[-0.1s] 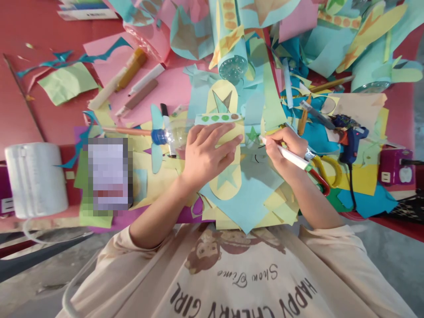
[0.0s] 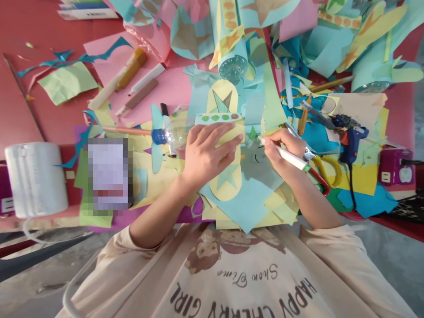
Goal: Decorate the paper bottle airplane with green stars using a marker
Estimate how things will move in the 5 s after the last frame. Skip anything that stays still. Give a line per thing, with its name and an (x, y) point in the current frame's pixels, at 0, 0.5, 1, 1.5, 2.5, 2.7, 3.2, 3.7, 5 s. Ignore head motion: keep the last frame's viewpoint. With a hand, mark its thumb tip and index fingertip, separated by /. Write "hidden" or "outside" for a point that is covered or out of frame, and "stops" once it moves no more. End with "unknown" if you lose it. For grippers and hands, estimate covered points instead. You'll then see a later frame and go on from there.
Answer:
white marker with green tip: (285, 154) (283, 154) (282, 154) (282, 152) (273, 155) (273, 155) (275, 154) (275, 154) (280, 153)
left hand: (228, 144)/(242, 139) (228, 144)/(242, 138) (228, 144)/(243, 139) (231, 146)/(249, 132) stops
right hand: (266, 140)/(269, 148) (265, 140)/(268, 148) (263, 141)/(265, 147) (263, 142)/(263, 139) (257, 145)/(256, 145) (256, 145)/(256, 147) (259, 143)/(258, 145) (259, 143)/(259, 146) (263, 141)/(264, 145)

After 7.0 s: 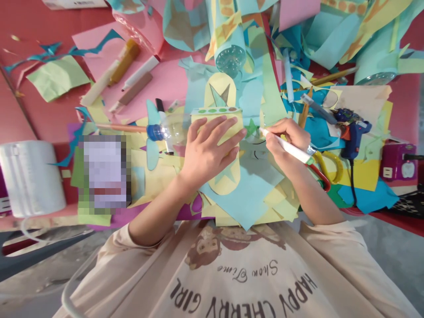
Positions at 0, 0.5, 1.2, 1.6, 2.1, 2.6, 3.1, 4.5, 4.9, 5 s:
white marker with green tip: (286, 146) (284, 146) (280, 149) (278, 149) (277, 149) (277, 148) (294, 148) (280, 146) stops
left hand: (231, 146)/(248, 133) (231, 145)/(247, 133) (238, 151)/(249, 129) stops
right hand: (265, 134)/(269, 138) (265, 134)/(268, 138) (258, 137)/(262, 134) (258, 136)/(260, 135) (257, 137)/(257, 137) (257, 135)/(259, 136) (270, 132)/(269, 132) (258, 136)/(262, 134) stops

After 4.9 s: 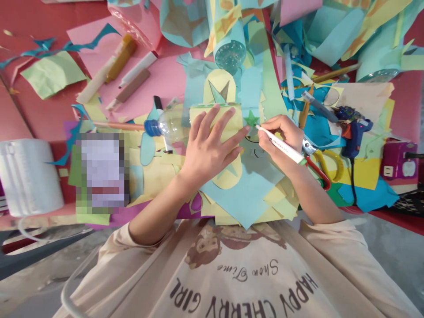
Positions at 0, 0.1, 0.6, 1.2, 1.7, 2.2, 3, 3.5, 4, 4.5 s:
white marker with green tip: (281, 144) (280, 144) (282, 145) (281, 144) (282, 145) (294, 144) (309, 138) (284, 147) stops
right hand: (259, 133)/(262, 133) (259, 133)/(263, 133) (259, 132)/(263, 133) (260, 132)/(263, 132) (260, 132)/(264, 133) (273, 129)/(271, 120) (286, 122)/(280, 125) (260, 139)/(262, 136) stops

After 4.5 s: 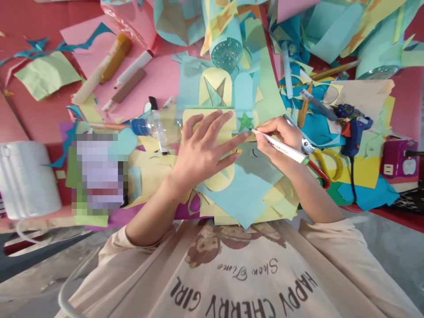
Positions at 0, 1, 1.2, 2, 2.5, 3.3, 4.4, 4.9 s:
white marker with green tip: (280, 147) (281, 146) (281, 146) (282, 148) (279, 147) (280, 147) (297, 140) (289, 142)
right hand: (256, 137)/(260, 138) (258, 135)/(261, 135) (258, 135)/(261, 135) (257, 137)/(261, 138) (255, 137)/(259, 137) (257, 136)/(262, 136) (272, 128)/(270, 131) (261, 134)/(264, 139)

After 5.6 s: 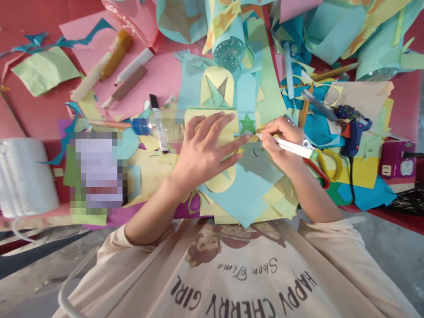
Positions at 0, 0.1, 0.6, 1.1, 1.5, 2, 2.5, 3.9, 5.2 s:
plastic bottle airplane with paper wings: (203, 127) (203, 128) (203, 126) (203, 126) (204, 129) (204, 136) stops
white marker with green tip: (286, 145) (292, 148) (271, 145) (271, 143) (298, 138) (290, 126) (287, 127) (289, 127) (283, 129)
left hand: (236, 153)/(251, 138) (237, 153)/(250, 138) (236, 154)/(247, 140) (237, 155)/(247, 141) (237, 160)/(248, 140) (235, 150)/(241, 141) stops
right hand: (261, 135)/(267, 142) (268, 134)/(270, 141) (251, 137)/(251, 133) (251, 136)/(251, 137) (274, 125)/(267, 125) (257, 116)/(264, 135) (255, 118)/(264, 135) (257, 122)/(266, 138) (253, 116)/(259, 133)

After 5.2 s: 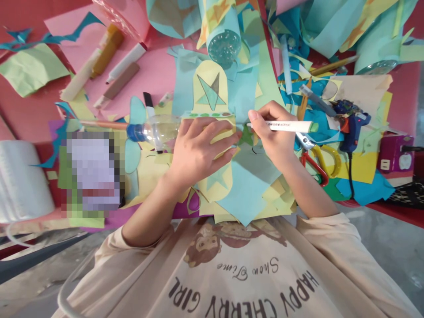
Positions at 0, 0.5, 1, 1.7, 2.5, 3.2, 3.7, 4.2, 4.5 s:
white marker with green tip: (282, 125) (288, 122) (292, 123) (288, 125) (292, 124) (294, 127) (291, 129) (291, 129) (307, 127)
left hand: (231, 146)/(239, 139) (232, 146)/(239, 137) (240, 158)/(250, 135) (239, 156)/(250, 135) (240, 157)/(250, 135) (241, 158)/(248, 136) (240, 157)/(247, 136) (240, 157)/(246, 136) (244, 161)/(251, 138)
right hand: (250, 112)/(257, 130) (259, 112)/(261, 131) (262, 111)/(266, 129) (261, 112)/(265, 130) (263, 111)/(267, 130) (265, 115)/(267, 134) (264, 115)/(267, 133) (262, 116)/(266, 135) (282, 108)/(271, 126)

